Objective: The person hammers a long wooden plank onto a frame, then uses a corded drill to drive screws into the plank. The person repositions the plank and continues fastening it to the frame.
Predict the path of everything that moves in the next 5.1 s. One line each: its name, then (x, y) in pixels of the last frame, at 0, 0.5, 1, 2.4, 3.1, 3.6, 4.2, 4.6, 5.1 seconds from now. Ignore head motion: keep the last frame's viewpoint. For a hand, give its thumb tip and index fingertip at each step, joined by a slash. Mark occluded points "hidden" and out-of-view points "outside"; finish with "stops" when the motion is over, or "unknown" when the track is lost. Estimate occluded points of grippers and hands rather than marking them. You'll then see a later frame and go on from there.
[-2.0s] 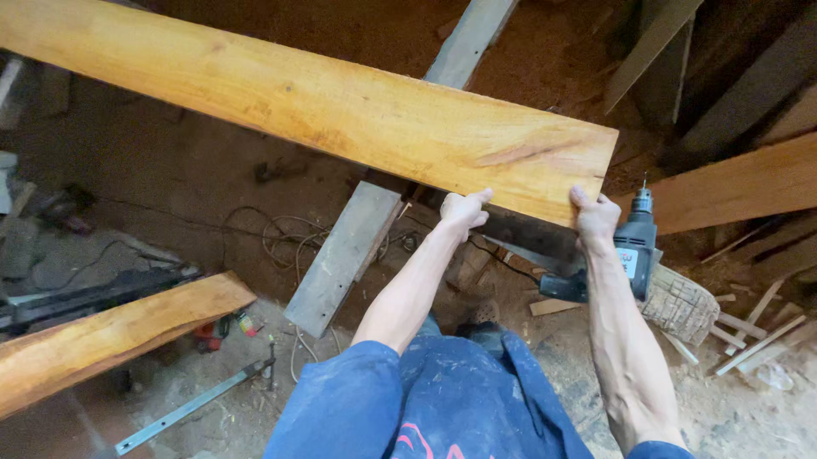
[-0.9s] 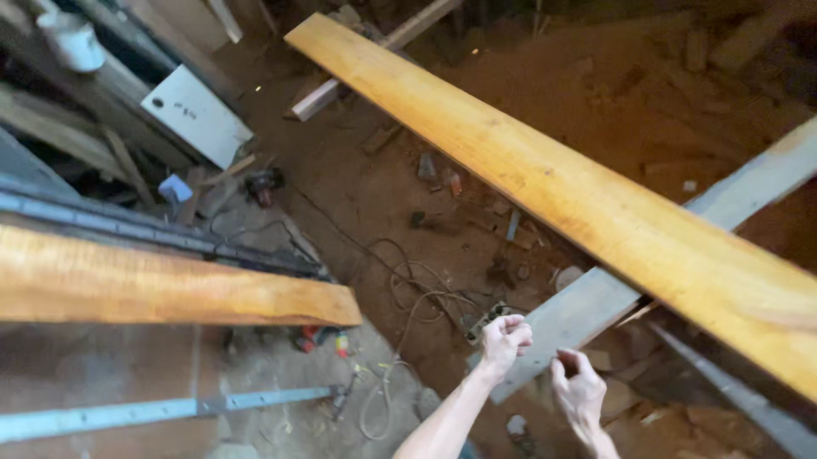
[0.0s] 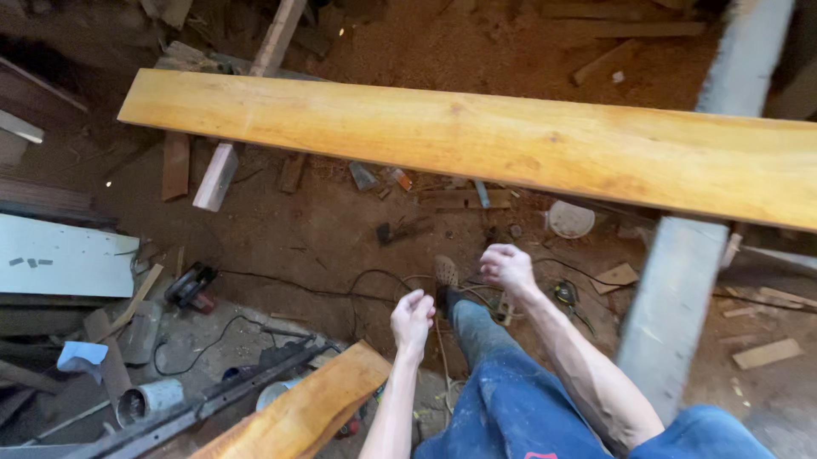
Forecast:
long yellow wooden plank: (485, 138) (475, 209) (495, 135) hidden hidden hidden (432, 72) stops
long orange-brown wooden plank: (300, 414) (300, 414) (300, 414) (300, 414) outside outside outside outside (90, 312)
left hand: (429, 297)/(423, 291) (373, 173)/(386, 174) (408, 118)/(416, 125) (331, 333)/(331, 333) outside outside outside (173, 440)/(183, 430) (255, 334)/(272, 312)
right hand: (487, 253)/(487, 247) (515, 209)/(520, 207) (547, 107)/(551, 107) (362, 288)/(365, 291) outside (127, 456)/(145, 454) (130, 418)/(146, 416) (148, 378)/(159, 371) (320, 313)/(333, 293)

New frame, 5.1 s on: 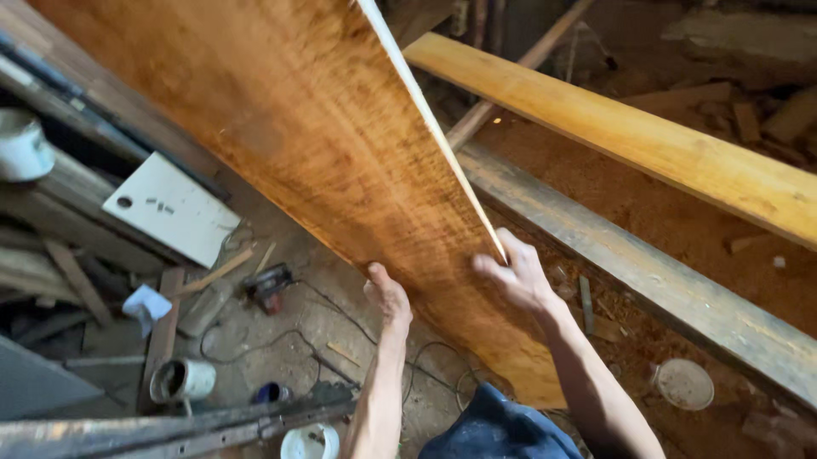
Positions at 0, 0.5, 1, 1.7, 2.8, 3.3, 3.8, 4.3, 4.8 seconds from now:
long orange-brown wooden plank: (325, 153) (386, 175) (384, 193) (424, 313) (497, 215) (533, 230) (515, 251) (513, 263) (615, 293)
left hand: (374, 263)/(383, 257) (389, 234)/(410, 221) (381, 197)/(409, 202) (404, 202)/(429, 217) (442, 153)/(467, 167) (507, 152)/(501, 178) (464, 218)/(468, 216) (434, 238)/(440, 238) (472, 339)/(458, 343)
right hand: (476, 261)/(487, 252) (489, 295)/(505, 297) (393, 234)/(409, 241) (386, 233)/(409, 258) (503, 173)/(516, 166) (571, 222)/(581, 219) (516, 255)/(519, 224) (463, 253)/(481, 224) (487, 404)/(508, 419)

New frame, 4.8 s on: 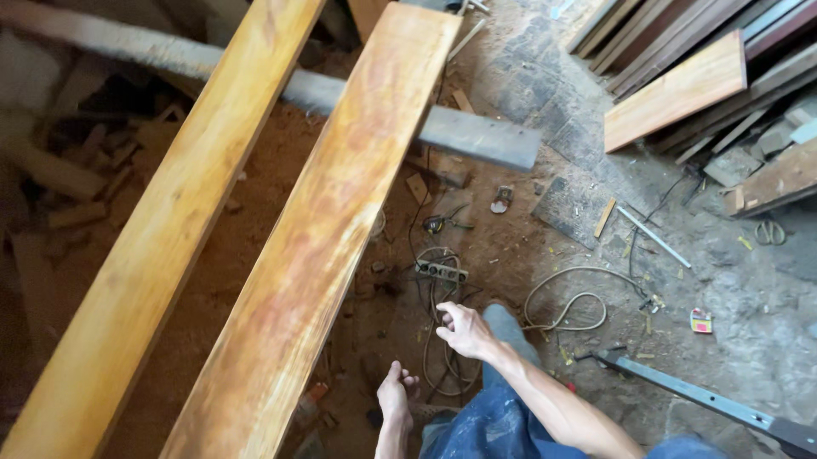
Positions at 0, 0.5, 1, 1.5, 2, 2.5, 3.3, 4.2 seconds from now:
blue-grey corded drill: hidden outside outside outside outside (585, 159) (453, 379) (336, 422)
left hand: (395, 362)/(405, 373) (519, 157)/(528, 172) (522, 58)/(534, 73) (473, 65)/(486, 72) (558, 181)/(561, 174) (610, 270)/(609, 260) (542, 397)/(544, 385) outside/(475, 453)
right hand: (440, 329)/(440, 307) (572, 148)/(569, 143) (492, 3)/(490, 6) outside (469, 11)/(469, 17) (542, 164)/(543, 164) (448, 342)/(450, 340) (351, 386)/(353, 382)

